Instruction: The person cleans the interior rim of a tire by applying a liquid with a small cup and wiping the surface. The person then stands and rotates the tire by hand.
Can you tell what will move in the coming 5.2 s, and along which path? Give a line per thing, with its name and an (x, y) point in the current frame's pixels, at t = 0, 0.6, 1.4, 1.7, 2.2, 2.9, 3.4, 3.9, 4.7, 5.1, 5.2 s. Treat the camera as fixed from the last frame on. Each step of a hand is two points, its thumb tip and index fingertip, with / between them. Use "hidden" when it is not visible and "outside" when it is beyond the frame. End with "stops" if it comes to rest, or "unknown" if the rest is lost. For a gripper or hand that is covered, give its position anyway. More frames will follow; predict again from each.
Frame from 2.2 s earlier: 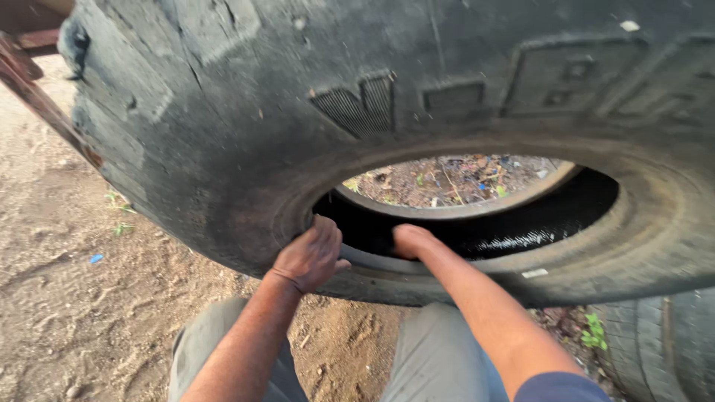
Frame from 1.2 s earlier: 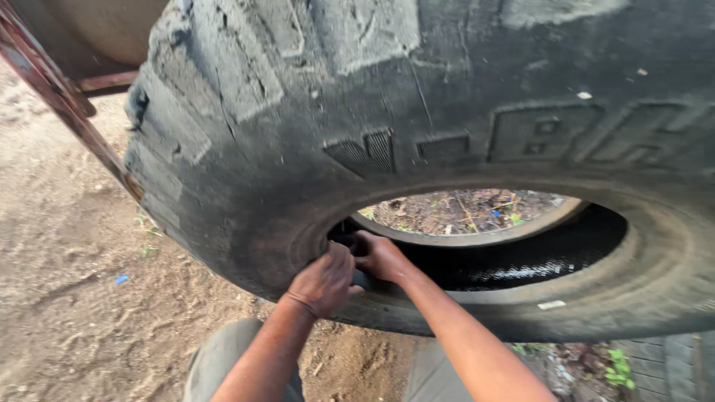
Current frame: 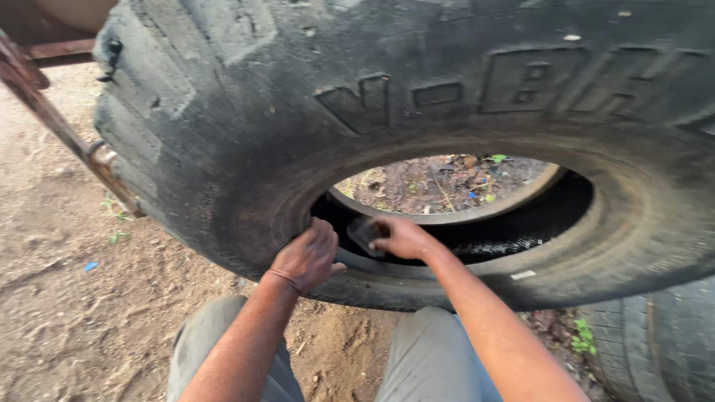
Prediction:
large black V-BH Equo tire: (447, 136) (434, 172) (440, 142) (436, 131) (442, 129) (414, 138) (433, 156) (439, 138) (442, 130) (437, 149) (437, 157)
small clear cup: (365, 234) (373, 232) (385, 229) (409, 208) (432, 183) hidden hidden (351, 228) (410, 192) hidden hidden
right hand: (375, 245)/(376, 229) (356, 214)/(360, 201) (385, 243)/(388, 215) (420, 203)/(407, 212) (438, 183)/(428, 186) (407, 218)/(412, 206) (324, 211)/(325, 193) (353, 234)/(352, 214) (418, 196)/(410, 193) (400, 263)/(401, 245) (409, 255)/(411, 239)

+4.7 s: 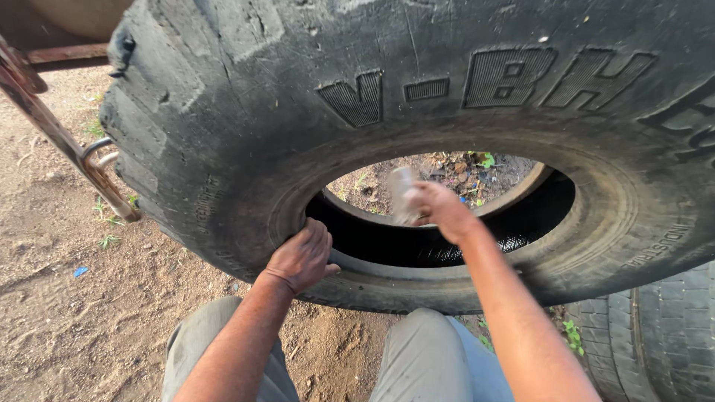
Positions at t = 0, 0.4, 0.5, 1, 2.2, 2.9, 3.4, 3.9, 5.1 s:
large black V-BH Equo tire: (433, 134) (429, 152) (429, 160) (415, 190) (430, 124) (422, 120) (430, 121) (425, 133) (434, 142)
small clear cup: (403, 194) hidden hidden hidden (439, 178) (420, 187) (404, 193) (397, 250) (362, 232)
right hand: (411, 198)/(403, 195) (394, 265)/(394, 248) (403, 257)/(405, 242) (312, 227)/(311, 210) (458, 164)/(436, 176) (439, 176)/(421, 179) (405, 209)/(404, 200) (406, 260)/(410, 248) (367, 240)/(366, 227)

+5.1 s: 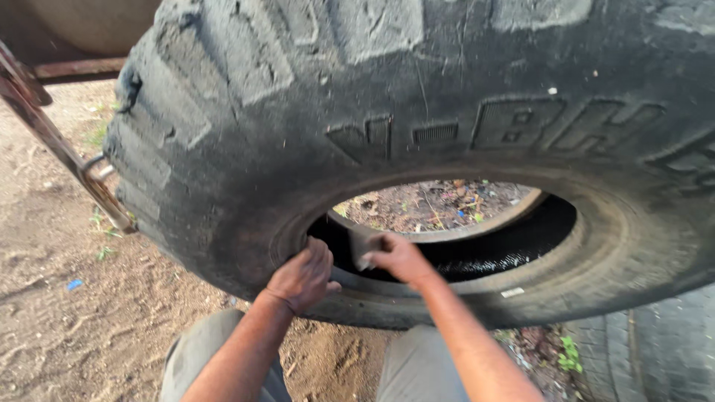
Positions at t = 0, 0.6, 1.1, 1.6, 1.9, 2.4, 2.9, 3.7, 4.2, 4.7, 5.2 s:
large black V-BH Equo tire: (436, 162) (439, 154) (435, 155) (433, 142) (440, 137) (438, 129) (437, 135) (446, 135) (448, 140) (448, 140) (433, 128)
small clear cup: (363, 248) (407, 202) (425, 190) (416, 222) (420, 226) (403, 252) (385, 261) (400, 223) (423, 238) (412, 230) (407, 249)
right hand: (367, 256)/(367, 243) (411, 199)/(412, 208) (426, 182)/(426, 184) (412, 230)/(434, 207) (411, 240)/(440, 212) (400, 262)/(422, 234) (389, 269)/(406, 244) (397, 245)/(402, 223) (421, 246)/(420, 234) (409, 249)/(411, 237) (401, 257)/(405, 250)

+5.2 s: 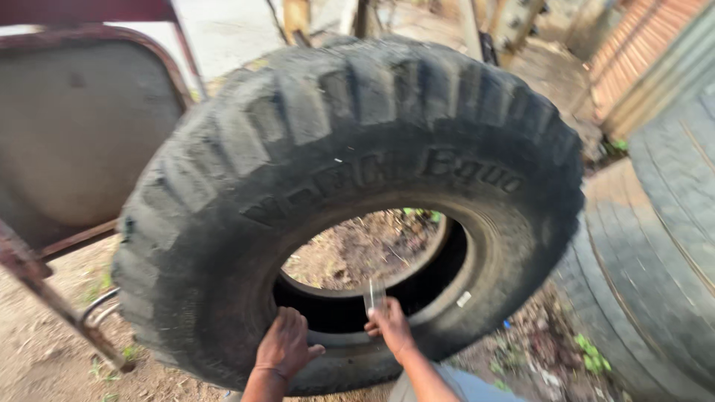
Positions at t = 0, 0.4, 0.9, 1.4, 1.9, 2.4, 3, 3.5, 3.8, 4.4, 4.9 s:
large black V-BH Equo tire: (357, 195) (344, 192) (346, 191) (339, 193) (344, 191) (347, 201) (349, 207) (331, 217) (331, 218) (338, 215) (337, 216)
small clear cup: (375, 299) (442, 332) hidden hidden hidden hidden hidden hidden hidden hidden hidden
left hand: (324, 352)/(296, 319) (323, 347)/(298, 318) (322, 346)/(294, 323) (322, 344)/(295, 317) (320, 347)/(295, 316) (321, 349)/(295, 316) (333, 337)/(316, 318) (197, 166)/(143, 139) (156, 162)/(156, 143) stops
right hand: (372, 308)/(376, 301) (450, 349)/(446, 317) outside (569, 357)/(587, 363) (500, 322)/(530, 277) (402, 175)/(466, 121) (395, 103)/(424, 77) (395, 110)/(422, 88) (395, 121)/(427, 77) (282, 243)/(286, 188) (240, 264)/(229, 216)

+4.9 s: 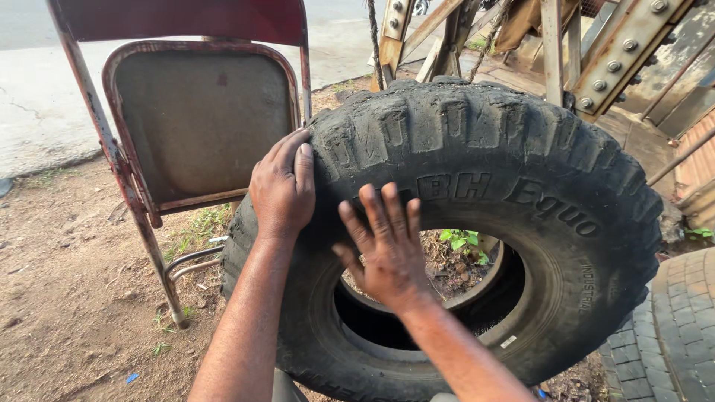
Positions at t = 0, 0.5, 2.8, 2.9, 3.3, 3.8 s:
right hand: (342, 241)/(350, 198) (531, 215)/(571, 188) (557, 307)/(586, 315) (558, 320)/(578, 331) (555, 285)/(604, 290) (518, 157)/(564, 122)

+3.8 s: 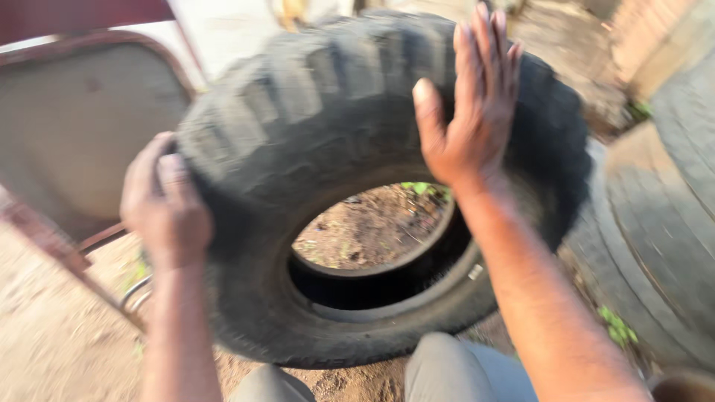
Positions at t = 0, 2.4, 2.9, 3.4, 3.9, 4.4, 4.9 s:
large black V-BH Equo tire: (363, 173) (327, 173) (343, 154) (348, 163) (356, 176) stops
left hand: (169, 159)/(168, 139) (261, 342)/(196, 351) (249, 332)/(187, 354) (243, 238)/(130, 244) (273, 150)/(185, 103) (202, 124)/(178, 120) (172, 159)/(133, 130)

